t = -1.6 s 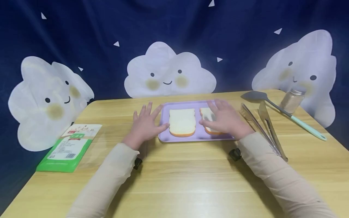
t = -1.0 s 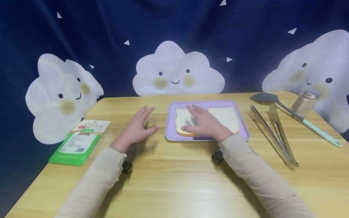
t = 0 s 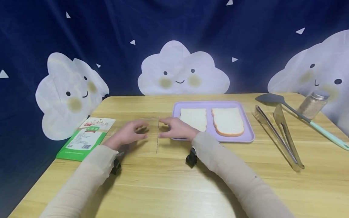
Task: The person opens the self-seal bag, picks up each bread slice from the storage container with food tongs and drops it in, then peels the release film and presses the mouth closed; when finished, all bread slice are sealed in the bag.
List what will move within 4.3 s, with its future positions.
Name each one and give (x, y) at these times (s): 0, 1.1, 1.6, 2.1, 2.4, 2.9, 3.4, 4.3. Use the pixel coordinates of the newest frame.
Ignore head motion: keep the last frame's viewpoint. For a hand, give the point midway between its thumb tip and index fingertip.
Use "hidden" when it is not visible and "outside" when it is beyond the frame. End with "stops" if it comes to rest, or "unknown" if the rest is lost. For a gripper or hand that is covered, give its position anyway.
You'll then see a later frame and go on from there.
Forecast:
left hand: (146, 130) (149, 134) (146, 135) (144, 135) (142, 134) (137, 130) (134, 124) (135, 127)
right hand: (157, 128) (153, 134) (153, 134) (153, 136) (153, 136) (153, 135) (153, 133) (156, 125)

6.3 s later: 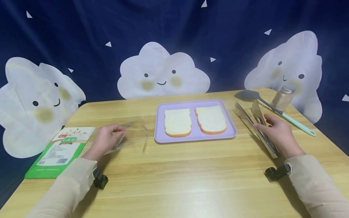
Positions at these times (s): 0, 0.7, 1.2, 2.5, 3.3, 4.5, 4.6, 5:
metal food tongs: (260, 128) (259, 128) (258, 124) (216, 128) (208, 132) (196, 129) (195, 128) (189, 128)
white bread slice: (178, 122) (178, 122) (178, 122) (178, 122) (178, 122) (170, 120) (169, 120) (168, 118)
right hand: (260, 118) (257, 122) (257, 119) (215, 123) (204, 127) (193, 125) (192, 124) (185, 124)

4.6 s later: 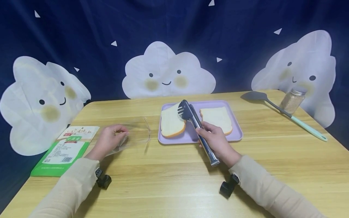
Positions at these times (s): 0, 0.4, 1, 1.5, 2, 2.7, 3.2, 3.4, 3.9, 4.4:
metal food tongs: (200, 131) (193, 131) (183, 129) (179, 131) (187, 125) (192, 120) (193, 123) (194, 125) (195, 125) (200, 123)
white bread slice: (173, 121) (172, 119) (167, 117) (166, 116) (170, 113) (173, 114) stops
right hand: (197, 126) (189, 126) (178, 126) (174, 130) (184, 124) (193, 120) (195, 126) (194, 126) (193, 125) (198, 122)

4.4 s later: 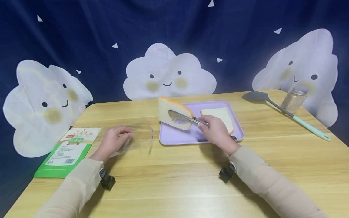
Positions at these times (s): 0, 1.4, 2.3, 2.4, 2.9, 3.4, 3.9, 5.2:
metal food tongs: (201, 124) (184, 135) (190, 139) (190, 139) (186, 137) (182, 137) (178, 138) (168, 139)
white bread slice: (175, 114) (159, 135) (163, 140) (163, 140) (160, 138) (157, 138) (153, 138) (147, 140)
left hand: (130, 134) (133, 135) (137, 137) (137, 137) (138, 136) (138, 136) (138, 133) (141, 132)
right hand: (198, 122) (187, 136) (192, 139) (192, 139) (188, 137) (184, 138) (181, 138) (171, 140)

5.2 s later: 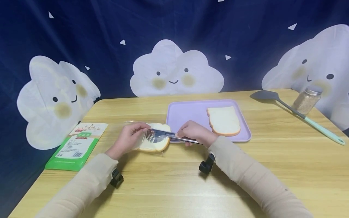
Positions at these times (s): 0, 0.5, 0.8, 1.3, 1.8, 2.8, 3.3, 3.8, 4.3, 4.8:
metal food tongs: (173, 137) (172, 136) (167, 137) (170, 136) (169, 136) (181, 135) (176, 134) (173, 134) (168, 136) (168, 137)
left hand: (147, 129) (145, 129) (143, 126) (141, 126) (142, 125) (140, 124) (142, 127) (142, 125) (140, 125) (137, 125)

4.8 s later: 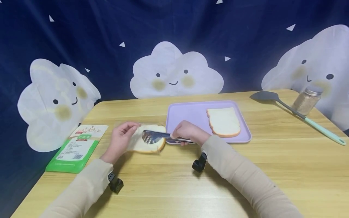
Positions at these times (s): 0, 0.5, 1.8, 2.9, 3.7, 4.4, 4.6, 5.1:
metal food tongs: (168, 138) (176, 136) (172, 137) (170, 135) (164, 136) (161, 135) stops
white bread slice: (146, 139) (146, 137) (143, 134) (142, 129) (139, 133) (137, 131) stops
right hand: (171, 139) (178, 137) (175, 137) (172, 137) (168, 137) (165, 139) stops

